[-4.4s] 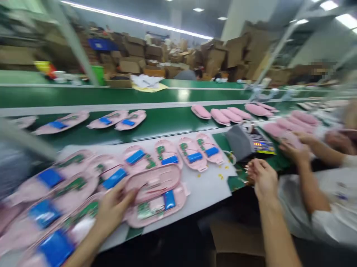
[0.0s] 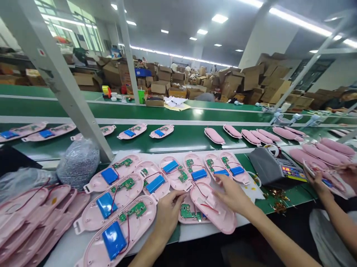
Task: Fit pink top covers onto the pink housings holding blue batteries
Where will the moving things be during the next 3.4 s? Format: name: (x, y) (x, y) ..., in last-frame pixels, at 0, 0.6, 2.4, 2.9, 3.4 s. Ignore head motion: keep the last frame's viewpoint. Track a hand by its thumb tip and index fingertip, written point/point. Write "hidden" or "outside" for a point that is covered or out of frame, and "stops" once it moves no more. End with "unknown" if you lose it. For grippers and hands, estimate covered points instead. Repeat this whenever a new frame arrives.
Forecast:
pink top cover with wires: (213, 207) (214, 207) (196, 180) (195, 185) (186, 188)
left hand: (185, 194)/(187, 193) (187, 195)/(188, 194) (190, 180)/(182, 178) (188, 185)/(185, 180) (183, 188)/(183, 179)
right hand: (211, 188)/(209, 179) (211, 192)/(207, 194) (291, 173)/(283, 177) (214, 180)/(215, 185) (186, 184)/(188, 185)

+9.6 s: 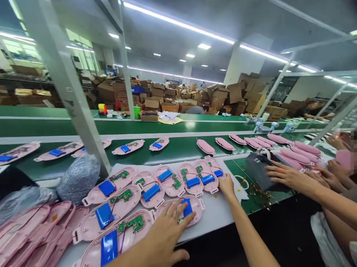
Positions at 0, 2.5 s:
pink housing with blue battery: (180, 210) (190, 199)
right hand: (220, 178)/(222, 175) (216, 187)/(217, 180)

